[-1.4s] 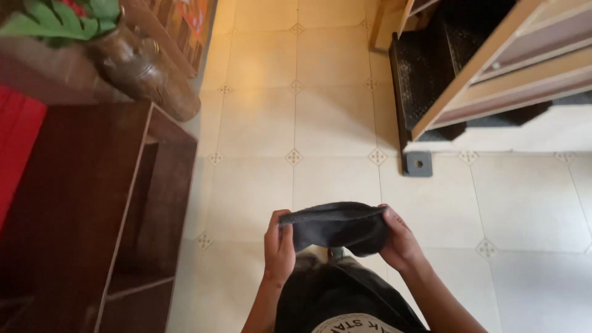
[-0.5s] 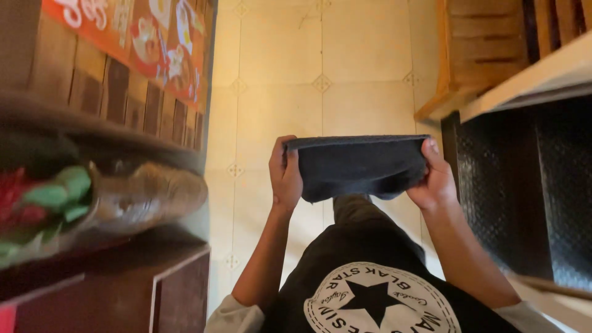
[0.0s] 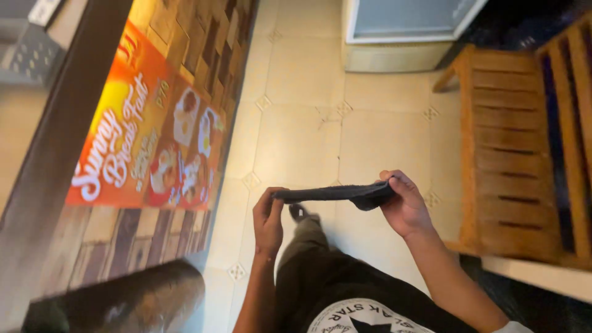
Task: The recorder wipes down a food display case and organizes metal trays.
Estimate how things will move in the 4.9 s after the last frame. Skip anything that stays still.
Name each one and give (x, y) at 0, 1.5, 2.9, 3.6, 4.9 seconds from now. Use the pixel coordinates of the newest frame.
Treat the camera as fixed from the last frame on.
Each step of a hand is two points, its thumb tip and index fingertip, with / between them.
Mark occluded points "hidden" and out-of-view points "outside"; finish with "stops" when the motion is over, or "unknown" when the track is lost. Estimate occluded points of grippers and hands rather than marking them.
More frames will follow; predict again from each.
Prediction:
dark gray cloth: (340, 194) outside outside outside outside
left hand: (283, 195)/(290, 193) outside outside outside outside
right hand: (393, 181)/(391, 177) outside outside outside outside

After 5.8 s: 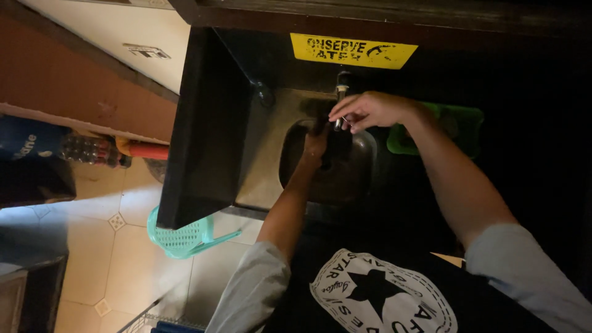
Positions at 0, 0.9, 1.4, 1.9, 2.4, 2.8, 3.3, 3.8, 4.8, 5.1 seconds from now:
dark gray cloth: (333, 142) (328, 142) (339, 149) (347, 161) (346, 149) (338, 142) (342, 143) (345, 142) (324, 162) (325, 163)
metal faucet handle: (341, 116) (350, 111) (354, 109) (354, 109) (354, 109) (355, 112) stops
left hand: (329, 125)/(330, 126) (336, 138)/(332, 135) (330, 134)/(332, 136) (357, 180)/(346, 135) (345, 156)/(334, 141) (344, 157)/(327, 136) (340, 155)/(330, 135) (349, 156)/(331, 136) (333, 162)/(336, 149) (327, 165)/(329, 154)
right hand: (353, 133)/(330, 121) (345, 88)/(344, 99) (358, 128)/(355, 134) (342, 141)/(340, 141) (342, 133)/(346, 136) (341, 110)/(354, 117) (341, 122)/(355, 123) (338, 117)/(351, 115) (354, 160)/(355, 159) (331, 166)/(332, 165)

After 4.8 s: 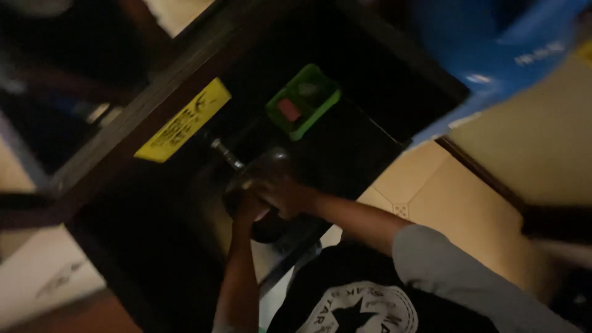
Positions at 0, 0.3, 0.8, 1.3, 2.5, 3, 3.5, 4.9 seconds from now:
dark gray cloth: (265, 202) (268, 200) (277, 196) (281, 203) (436, 251) outside outside outside
left hand: (272, 194)/(264, 184) (271, 200)/(264, 192) (274, 195)/(269, 194) (271, 212)/(269, 212) (429, 264)/(429, 244) outside outside outside
right hand: (277, 179)/(278, 177) (272, 198)/(274, 196) (274, 202)/(270, 197) (278, 212)/(275, 197) (468, 248)/(465, 243) outside outside outside

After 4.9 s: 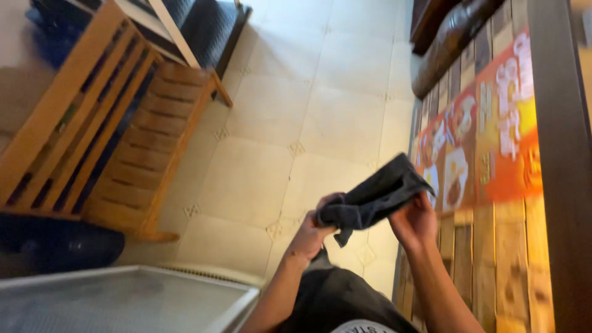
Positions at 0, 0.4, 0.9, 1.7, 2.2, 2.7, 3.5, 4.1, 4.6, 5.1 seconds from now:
dark gray cloth: (375, 197) (378, 85) outside outside outside outside outside outside outside outside
left hand: (339, 228)/(343, 200) (346, 107)/(348, 92) outside outside outside outside outside outside outside outside
right hand: (421, 185)/(408, 176) (425, 73)/(403, 67) outside outside outside outside outside outside outside outside

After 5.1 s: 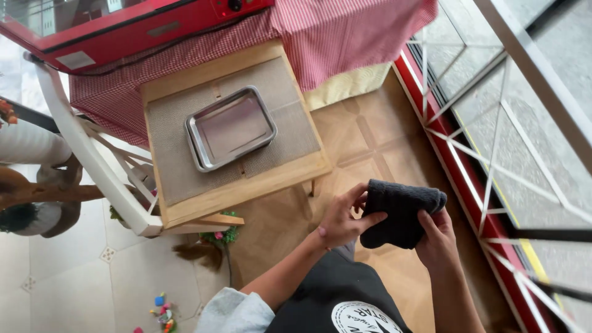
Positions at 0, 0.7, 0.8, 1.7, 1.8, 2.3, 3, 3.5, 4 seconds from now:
dark gray cloth: (401, 213) (410, 58) (404, 43) outside outside outside outside stops
left hand: (383, 215)/(383, 193) (396, 46)/(388, 31) (391, 31)/(379, 20) outside/(230, 5) (226, 9)/(217, 12) (214, 27)/(205, 31) (214, 37)/(214, 31) (220, 38)/(220, 29) (218, 32)/(220, 26)
right hand: (423, 211)/(423, 197) (414, 60)/(403, 64) (407, 46)/(397, 51) outside outside outside outside stops

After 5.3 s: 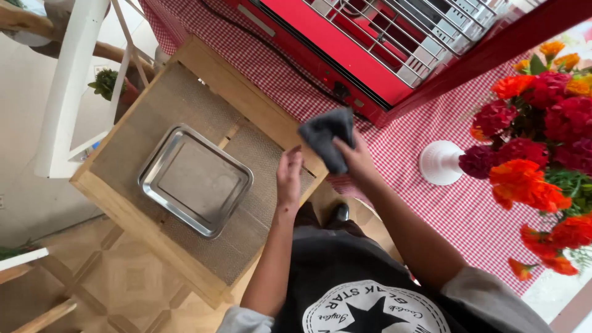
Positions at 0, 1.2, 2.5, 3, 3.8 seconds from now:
dark gray cloth: (328, 137) (395, 19) (385, 43) (320, 105) (299, 186)
left hand: (301, 153)/(301, 147) (268, 180)/(277, 180) (265, 186)/(274, 182) (278, 173)/(284, 168) (294, 193)/(285, 179)
right hand: (336, 139)/(337, 126) (401, 36)/(399, 18) (396, 34)/(396, 38) (334, 105)/(329, 102) (319, 175)/(320, 165)

